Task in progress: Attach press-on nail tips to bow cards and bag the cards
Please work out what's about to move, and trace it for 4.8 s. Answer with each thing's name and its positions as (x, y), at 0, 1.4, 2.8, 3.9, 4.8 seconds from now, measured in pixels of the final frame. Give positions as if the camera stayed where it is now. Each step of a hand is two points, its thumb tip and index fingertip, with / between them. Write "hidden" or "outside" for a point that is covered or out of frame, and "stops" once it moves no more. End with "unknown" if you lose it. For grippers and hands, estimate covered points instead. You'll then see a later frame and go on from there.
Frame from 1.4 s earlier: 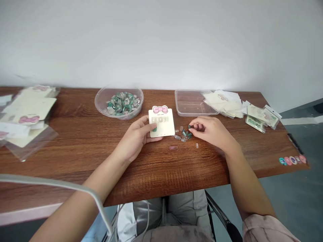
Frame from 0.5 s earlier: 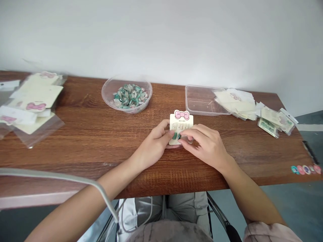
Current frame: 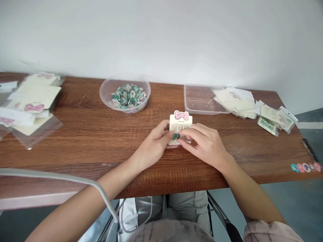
cream card with pink bow: (181, 128) (176, 125) (172, 123) (179, 128) (180, 128)
dark green nail tip with gem: hidden hidden (196, 127) (176, 134) (177, 135)
left hand: (181, 131)/(182, 127) (181, 131)/(175, 122) (177, 128)/(172, 119) (180, 129)/(179, 125) (182, 132)/(180, 124)
right hand: (180, 137)/(181, 137) (204, 124)/(200, 125) (196, 127)/(194, 125) (181, 136)/(180, 134) (180, 137)/(180, 136)

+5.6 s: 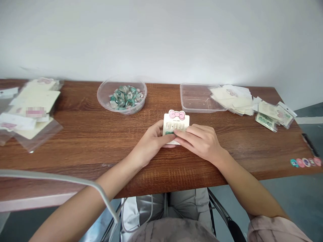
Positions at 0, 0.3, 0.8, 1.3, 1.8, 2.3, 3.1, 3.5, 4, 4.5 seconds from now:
cream card with pink bow: (176, 128) (175, 129) (170, 123) (168, 122) (168, 122) (168, 122) (170, 124) (175, 128) stops
dark green nail tip: (170, 133) (169, 132) (167, 130) (165, 128) (163, 126) hidden hidden hidden hidden hidden
dark green nail tip with gem: (173, 134) hidden hidden hidden hidden hidden (166, 129) (172, 134) stops
pale green nail tip: hidden hidden hidden hidden (198, 128) (198, 128) (196, 123) (181, 134) (179, 135) (177, 135)
left hand: (182, 136)/(179, 125) (181, 135)/(179, 124) (178, 129)/(173, 121) (175, 128)/(171, 120) (175, 126)/(172, 119) (172, 125)/(170, 117) (169, 123)/(171, 118) (175, 127)/(177, 122) (177, 128)/(178, 124) (179, 129)/(178, 124)
right hand: (176, 137)/(174, 134) (186, 136)/(184, 129) (202, 132)/(201, 129) (199, 128)/(202, 131) (199, 130)/(198, 130) (200, 131)/(199, 130) (200, 123)/(197, 126) (184, 135)/(184, 138) (183, 134)/(182, 138) (181, 135)/(181, 137)

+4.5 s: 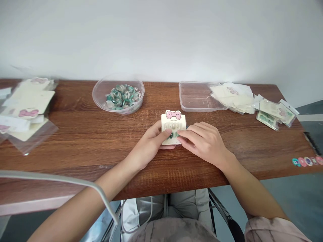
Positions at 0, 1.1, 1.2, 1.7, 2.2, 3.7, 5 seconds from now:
cream card with pink bow: (174, 128) (163, 119) (160, 118) (158, 115) (154, 112) (171, 126) (172, 126)
dark green nail tip: hidden (157, 126) (155, 123) hidden hidden (166, 132) (166, 132)
small green nail tip: hidden (194, 132) (194, 132) (193, 134) (195, 133) (185, 135) (179, 132)
left hand: (177, 130)/(176, 123) (173, 128)/(167, 117) (171, 124)/(165, 115) (169, 121)/(162, 112) (164, 118)/(158, 109) (178, 132)/(174, 121) (178, 133)/(175, 121)
right hand: (180, 135)/(180, 138) (200, 124)/(198, 127) (201, 126)/(199, 129) (195, 136)/(195, 137) (201, 133)/(195, 137) (189, 134)/(186, 137) (181, 133)/(182, 135)

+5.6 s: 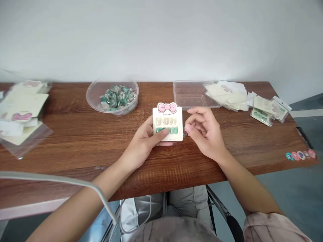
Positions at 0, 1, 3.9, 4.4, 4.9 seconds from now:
cream card with pink bow: (168, 123) (171, 125) hidden hidden (194, 113)
clear plastic bag with white header: hidden hidden outside outside (71, 112)
dark green nail tip: (161, 130) hidden hidden hidden (185, 118)
pale green nail tip: (169, 130) hidden hidden hidden (192, 120)
small green nail tip: (176, 130) hidden hidden hidden (195, 121)
left hand: (171, 131)/(170, 117) (172, 133)/(172, 117) outside outside outside/(4, 97)
right hand: (183, 129)/(185, 114) (170, 135)/(166, 133) unknown

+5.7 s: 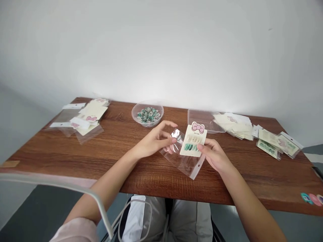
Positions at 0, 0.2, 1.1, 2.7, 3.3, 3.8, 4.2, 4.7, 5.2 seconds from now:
cream card with pink bow: (194, 140) (194, 137) (195, 141) (175, 146) (174, 155) (173, 158) (179, 144) (182, 142) (181, 140)
clear plastic bag with white header: (183, 157) (185, 158) (191, 157) (187, 177) (181, 181) (179, 182) (178, 173) (172, 170) (169, 172)
dark green nail tip: (188, 147) (188, 144) (189, 148) (170, 156) (168, 165) (167, 166) (171, 149) (173, 146) (175, 143)
dark green nail tip with gem: (191, 147) (191, 144) (192, 148) (172, 155) (170, 164) (169, 165) (173, 150) (175, 147) (177, 144)
pale green nail tip: (194, 148) (194, 145) (195, 148) (174, 155) (173, 164) (172, 166) (176, 151) (179, 148) (180, 147)
small green nail tip: (196, 148) (196, 146) (198, 148) (176, 154) (176, 164) (175, 166) (178, 152) (181, 149) (183, 148)
left hand: (178, 140)/(176, 131) (178, 142)/(176, 132) (181, 155)/(183, 149) (176, 183)/(187, 168) (168, 192)/(181, 178) (165, 190)/(170, 178) (172, 168)/(174, 166) (174, 154)/(178, 149) (173, 151)/(175, 141)
right hand: (196, 146)/(188, 144) (196, 144)/(189, 141) (196, 145)/(189, 145) (176, 153)/(175, 140) (175, 162)/(175, 151) (175, 166)/(175, 156) (178, 154)/(180, 143) (181, 149)/(182, 140) (182, 146)/(187, 128)

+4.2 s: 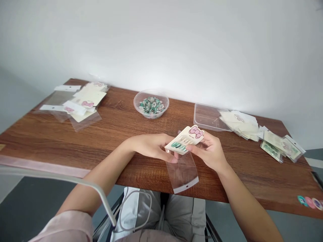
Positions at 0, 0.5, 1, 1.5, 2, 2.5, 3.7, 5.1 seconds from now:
cream card with pink bow: (185, 141) (187, 138) (187, 136) (186, 135) (189, 131) (189, 129) (183, 129) (193, 138)
clear plastic bag with white header: (182, 171) (176, 168) (173, 169) (169, 159) (171, 156) (168, 153) (173, 153) (182, 164)
dark green nail tip: (176, 145) (178, 141) (180, 139) (179, 137) (182, 131) (182, 130) (176, 131) (185, 139)
dark green nail tip with gem: (178, 146) (180, 143) (182, 140) (181, 138) (184, 133) (183, 132) (178, 133) (186, 143)
pale green nail tip: (181, 147) (184, 144) (185, 143) (184, 142) (186, 136) (186, 135) (182, 134) hidden
small green nail tip: (184, 149) (187, 146) (188, 145) (186, 144) (189, 138) (188, 138) (186, 137) hidden
left hand: (177, 165)/(178, 162) (180, 151)/(183, 145) (179, 147)/(180, 136) (182, 137)/(181, 135) (183, 130)/(183, 135) (179, 126)/(183, 128) (179, 126)/(181, 128) (186, 138)/(189, 140)
right hand: (184, 151)/(185, 138) (187, 146)/(188, 136) (188, 143)/(194, 123) (187, 140)/(192, 126) (190, 135)/(196, 125) (189, 136)/(196, 126) (187, 139)/(189, 136) (186, 140)/(198, 118)

